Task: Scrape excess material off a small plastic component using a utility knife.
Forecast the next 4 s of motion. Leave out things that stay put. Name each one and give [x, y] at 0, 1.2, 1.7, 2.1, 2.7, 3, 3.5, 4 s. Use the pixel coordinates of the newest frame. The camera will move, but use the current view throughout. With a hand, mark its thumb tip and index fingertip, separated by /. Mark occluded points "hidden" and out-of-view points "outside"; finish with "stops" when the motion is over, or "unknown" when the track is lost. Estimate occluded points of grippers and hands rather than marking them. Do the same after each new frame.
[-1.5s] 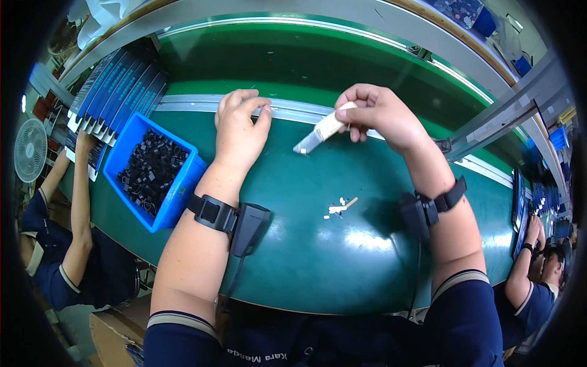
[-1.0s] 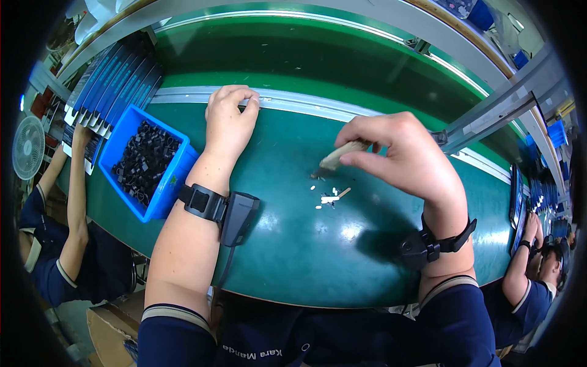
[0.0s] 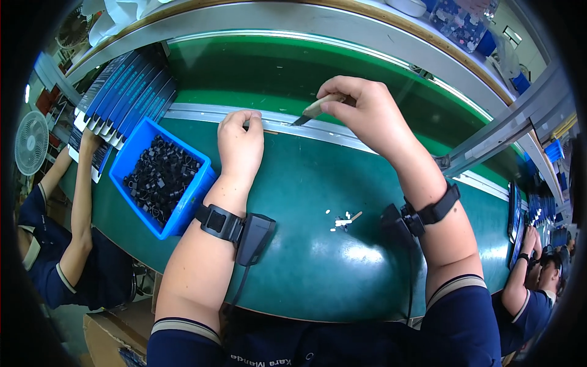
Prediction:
utility knife with white taped handle: [316, 108] [300, 107] [295, 129] [293, 125] [293, 126] [290, 127] stops
left hand: [255, 116]/[257, 118] [261, 119]/[261, 120] [259, 129]/[263, 124] [259, 128]/[266, 123] [257, 125]/[264, 122] stops
right hand: [329, 108]/[323, 102] [310, 105]/[307, 99] [314, 137]/[306, 128] [302, 131]/[296, 119] [304, 131]/[302, 120] [299, 133]/[296, 121] [300, 137]/[298, 126] [299, 142]/[298, 130]

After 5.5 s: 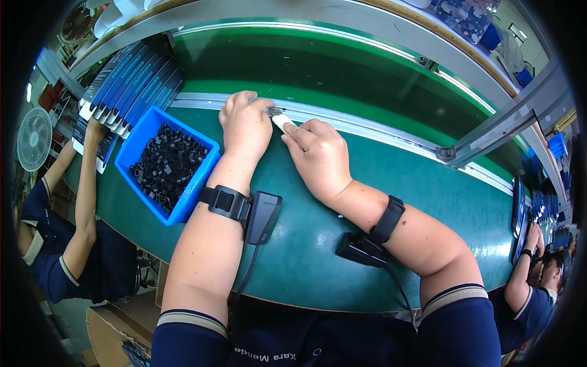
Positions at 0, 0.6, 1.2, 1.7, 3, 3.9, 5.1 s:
utility knife with white taped handle: [284, 123] [287, 122] [373, 189] [384, 208] [387, 162] [383, 154] [335, 82]
left hand: [261, 113]/[269, 108] [264, 115]/[273, 111] [321, 171]/[339, 169] [329, 189]/[341, 193] [340, 182]/[335, 185] [301, 118]/[302, 117] [266, 112]/[259, 111]
right hand: [288, 140]/[289, 127] [296, 139]/[294, 126] [389, 209]/[390, 193] [408, 223]/[405, 207] [415, 154]/[408, 164] [409, 146]/[403, 153] [352, 74]/[347, 76]

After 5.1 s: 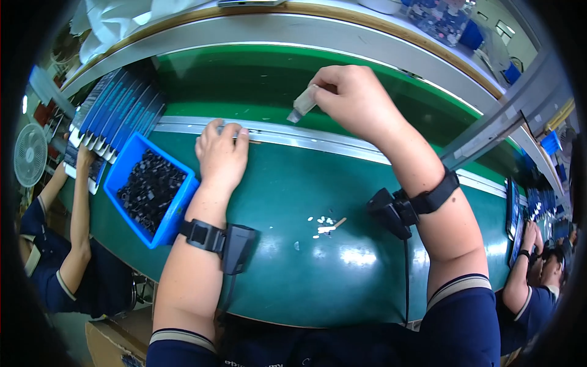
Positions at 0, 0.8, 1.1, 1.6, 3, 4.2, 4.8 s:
utility knife with white taped handle: [305, 101] [414, 147] [393, 136] [410, 136] [390, 147] hidden [389, 140]
left hand: [244, 133]/[238, 131] [251, 137]/[246, 135] [254, 139]/[246, 134] [253, 141]/[245, 134] [248, 143]/[244, 134] unknown
right hand: [322, 92]/[318, 94] [425, 138]/[422, 139] [398, 137]/[399, 139] [422, 125]/[421, 126] [412, 144]/[408, 144] unknown

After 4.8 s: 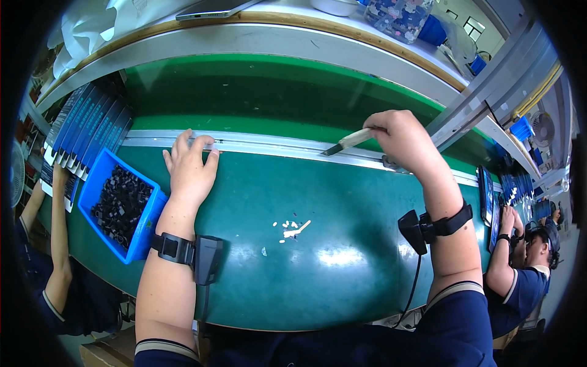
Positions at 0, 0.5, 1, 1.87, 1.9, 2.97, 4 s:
utility knife with white taped handle: [352, 139] [356, 139] [352, 135] [321, 151] [320, 152] [285, 162] [277, 156]
right hand: [377, 133]/[371, 126] [376, 128]/[368, 125] [372, 125]/[364, 120] [344, 162]/[339, 152] [344, 165]/[338, 154] [294, 184]/[287, 165] [290, 172]/[287, 158]

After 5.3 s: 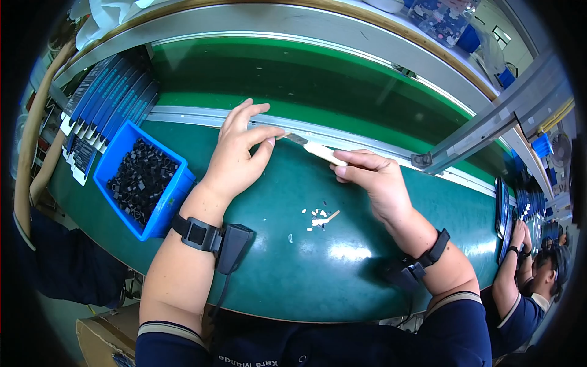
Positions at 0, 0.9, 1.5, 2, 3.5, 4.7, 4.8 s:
utility knife with white taped handle: [319, 150] [355, 191] [303, 115] [271, 111] [248, 132] [276, 148] [288, 159]
small thin wooden stick: [282, 137] [312, 215] stops
left hand: [264, 141]/[279, 133] [288, 167]/[290, 166] [220, 126]/[220, 110] [222, 135]/[231, 121] [228, 132]/[236, 123] stops
right hand: [340, 171]/[336, 154] [382, 179]/[374, 179] [325, 119]/[321, 108] [284, 107]/[279, 99] [261, 148]/[254, 138] [304, 175]/[291, 154] [323, 186]/[307, 164]

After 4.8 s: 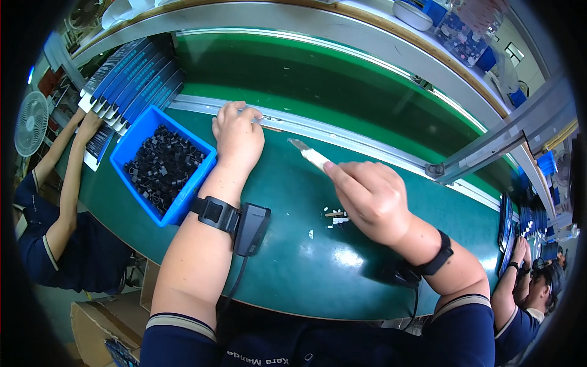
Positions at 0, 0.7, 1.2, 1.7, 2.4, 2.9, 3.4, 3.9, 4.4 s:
utility knife with white taped handle: [315, 158] [356, 208] [370, 195] [367, 204] [369, 202] [370, 202] [371, 200] [373, 199] [375, 197]
left hand: [252, 125]/[258, 118] [259, 125]/[262, 120] [330, 165]/[329, 166] [333, 189]/[326, 192] [327, 201]/[323, 199] [335, 197]/[329, 192] [326, 193]/[324, 191] [329, 190]/[333, 182] [330, 192]/[329, 191]
right hand: [344, 186]/[333, 163] [385, 223]/[374, 213] [395, 214]/[391, 204] [395, 223]/[391, 213] unknown

